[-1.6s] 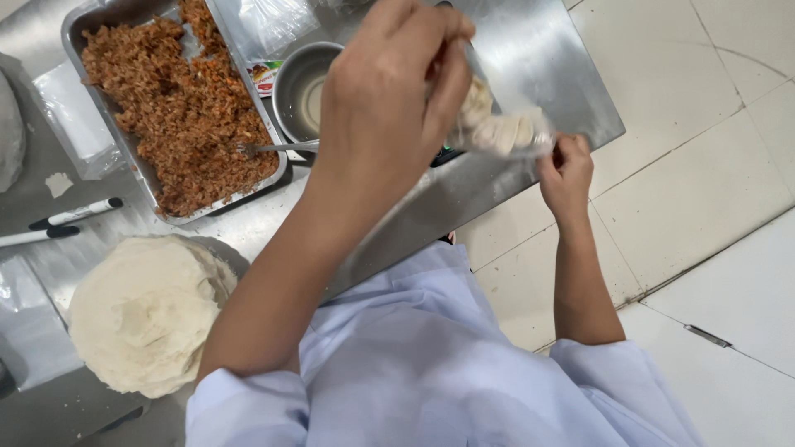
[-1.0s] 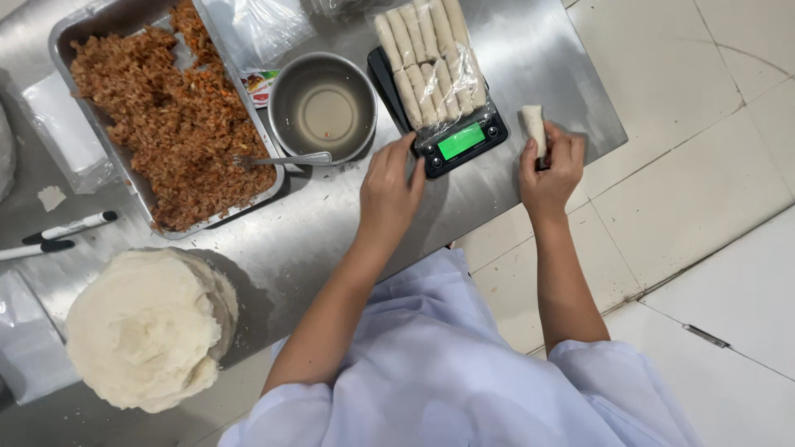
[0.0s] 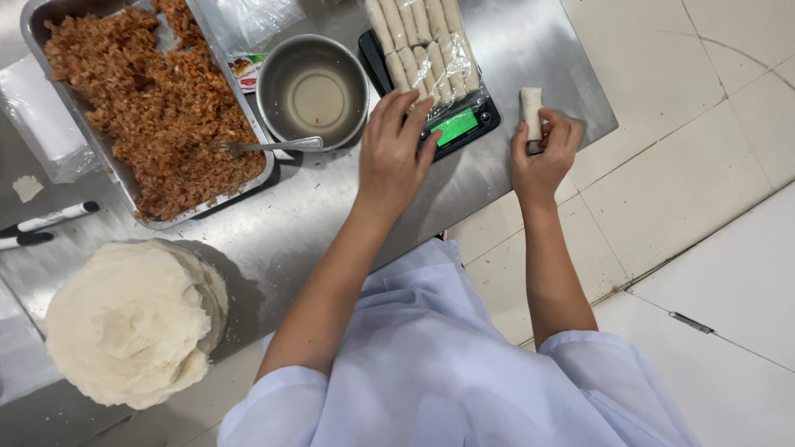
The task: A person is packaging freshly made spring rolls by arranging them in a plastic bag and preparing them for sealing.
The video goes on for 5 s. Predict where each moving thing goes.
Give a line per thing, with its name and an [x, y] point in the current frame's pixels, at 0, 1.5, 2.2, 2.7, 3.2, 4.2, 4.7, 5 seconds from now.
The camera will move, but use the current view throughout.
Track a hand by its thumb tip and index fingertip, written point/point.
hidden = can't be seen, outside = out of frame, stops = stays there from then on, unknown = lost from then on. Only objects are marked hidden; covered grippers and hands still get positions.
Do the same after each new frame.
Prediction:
finished spring roll: [532, 113] [501, 134] [501, 134] [501, 134] [501, 134] [492, 117] [448, 156] [448, 156]
torn wrapper scrap: hidden [162, 307] [320, 268] [278, 251] [234, 244] [139, 228] stops
thin spring roll wrapper: hidden hidden [77, 364] [75, 366] [180, 317] [319, 253] [294, 261] [294, 260]
left hand: [441, 129]/[428, 101] [149, 334]/[83, 338] [195, 356]/[154, 350] [140, 368]/[126, 347] unknown
right hand: [524, 121]/[542, 111] [307, 268]/[297, 247] [311, 271]/[307, 248] [229, 272]/[231, 266] [191, 300]/[149, 290] [501, 135]/[506, 121] [295, 330]/[297, 319] [299, 328]/[299, 322]

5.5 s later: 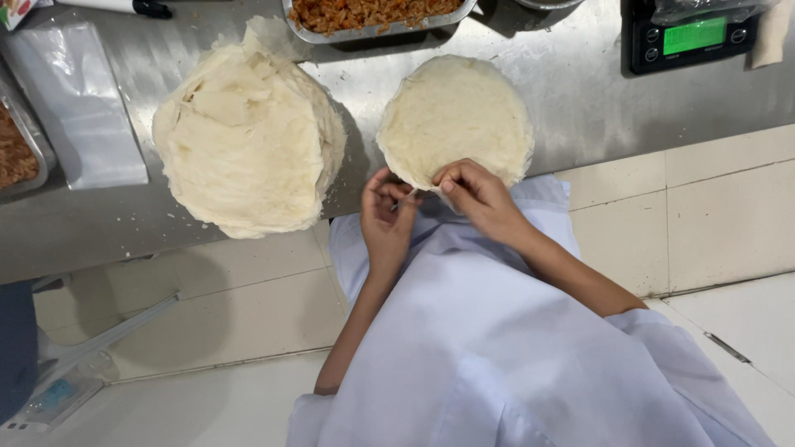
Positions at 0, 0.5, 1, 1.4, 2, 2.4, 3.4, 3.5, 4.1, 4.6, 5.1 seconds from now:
thin spring roll wrapper: [456, 124] [462, 122] [471, 127] [489, 186] [422, 136] [423, 133] [439, 140] [439, 143] [457, 147] [449, 150] [458, 146]
left hand: [416, 195]/[385, 168] [381, 191]/[377, 188] [207, 169]/[195, 161] [367, 204]/[379, 135] [379, 202]/[370, 185] [397, 209]/[388, 193] [406, 215]/[401, 209] [408, 212]/[408, 216] [406, 201]/[406, 198] [397, 203]/[400, 200] [395, 181]/[391, 167]
right hand: [441, 184]/[441, 191] [483, 140]/[482, 141] [549, 101]/[539, 101] [488, 76]/[494, 88] [394, 195]/[392, 184] [399, 203]/[399, 191] [417, 202]/[425, 186] [402, 217]/[408, 193] [422, 190]/[423, 179] [415, 187]/[423, 177] [431, 170]/[429, 152]

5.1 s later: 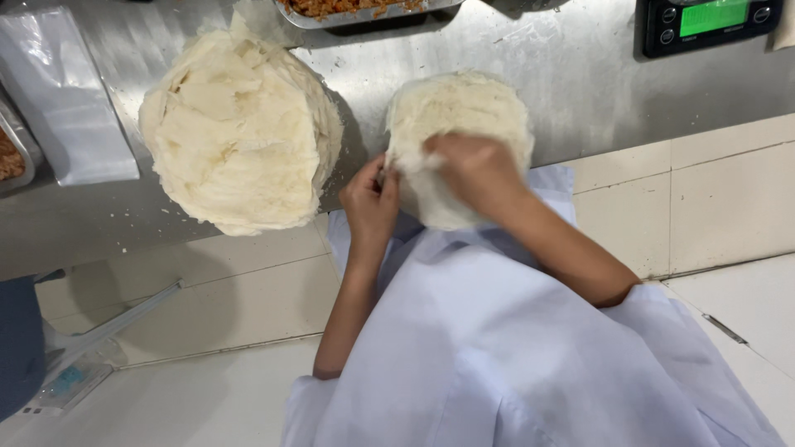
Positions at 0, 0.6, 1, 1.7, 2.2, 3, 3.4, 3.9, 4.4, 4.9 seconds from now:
thin spring roll wrapper: [460, 139] [474, 145] [472, 146] [449, 164] [448, 133] [443, 115] [442, 115] [437, 129] [440, 134] [451, 139]
thin spring roll wrapper: hidden hidden hidden [318, 183] [238, 144] stops
left hand: [393, 173]/[389, 159] [440, 138]/[426, 125] [441, 130]/[429, 121] [269, 147]/[248, 154] [343, 185]/[365, 179] [388, 179]/[375, 162] [394, 188]/[379, 167] [404, 185]/[389, 162] [403, 194]/[403, 192] [409, 187]/[402, 182]
right hand: [432, 164]/[429, 145] [462, 152]/[456, 119] [467, 156]/[478, 156] [476, 128]/[484, 138] [484, 145]/[479, 138] [408, 183]/[400, 174] [403, 177]/[402, 173] [409, 190]/[416, 183] [405, 201]/[411, 171] [412, 187]/[412, 172]

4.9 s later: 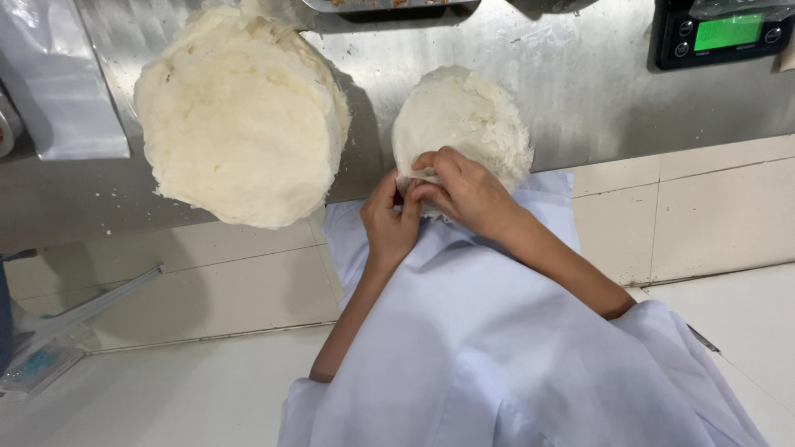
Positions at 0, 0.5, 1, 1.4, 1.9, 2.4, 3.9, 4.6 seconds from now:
thin spring roll wrapper: [462, 135] [473, 135] [476, 120] [478, 133] [498, 152] [547, 117] [458, 112] [443, 92]
thin spring roll wrapper: hidden hidden hidden [440, 192] [429, 172] [270, 139] [248, 126] [248, 126]
left hand: [415, 181]/[408, 176] [424, 173]/[420, 170] [421, 153]/[407, 140] [408, 146]/[406, 141] [404, 119]/[406, 119] [158, 150]/[177, 155] [525, 155]/[500, 148] [426, 53]/[418, 54]
right hand: [420, 182]/[421, 166] [444, 164]/[447, 160] [455, 151]/[455, 139] [491, 116]/[492, 109] [516, 114]/[517, 106] [634, 62]/[628, 59] outside outside

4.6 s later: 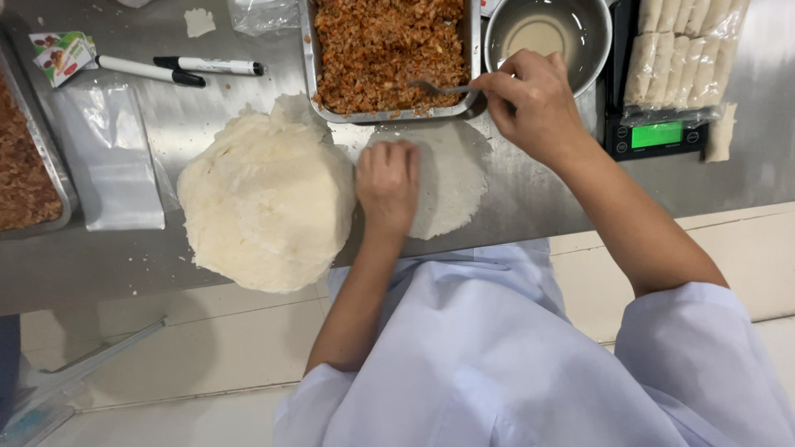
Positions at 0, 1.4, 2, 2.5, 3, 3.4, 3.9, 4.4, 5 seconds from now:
thin spring roll wrapper: [429, 178] [418, 178] [417, 182] [427, 196] [426, 205] [427, 199] [400, 206] [411, 203] [406, 191]
metal fork: [470, 88] [477, 196] [489, 183] [483, 130] [478, 76] stops
left hand: [414, 148]/[408, 148] [429, 219]/[405, 209] [418, 233]/[413, 221] [419, 226]/[414, 225] [411, 253]/[405, 241] [437, 233]/[439, 221] [382, 244]/[378, 238] [418, 234]/[416, 219] [403, 209]/[398, 200]
right hand: [494, 81]/[474, 82] [509, 196]/[498, 192] [529, 173]/[510, 166] [456, 123]/[458, 104] [437, 239]/[435, 234] [469, 216]/[474, 206] [408, 235]/[414, 228] [426, 227]/[425, 220] [418, 200]/[421, 199]

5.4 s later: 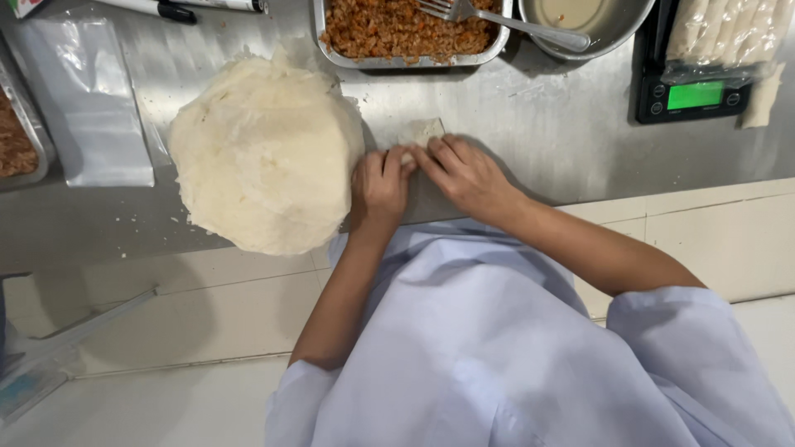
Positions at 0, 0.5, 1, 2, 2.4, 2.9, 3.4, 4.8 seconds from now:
thin spring roll wrapper: [420, 143] [450, 164] [452, 164] [431, 156] [432, 178] [560, 151] [616, 118] [616, 118]
thin spring roll wrapper: [266, 156] [266, 156] [266, 156] [266, 156] [266, 156] [266, 156] [308, 162] [501, 202]
left hand: [415, 159]/[401, 147] [445, 158]/[448, 139] [438, 154]/[450, 139] [419, 165]/[420, 152] [427, 189]/[423, 168] [437, 189]/[427, 159] [353, 199]/[360, 163] [421, 168]/[405, 135]
right hand: [422, 156]/[412, 144] [468, 172]/[458, 160] [569, 78]/[586, 64] [434, 145]/[436, 149] [441, 175]/[436, 169] [572, 165]/[569, 139] [524, 176]/[557, 117] [537, 173]/[518, 171]

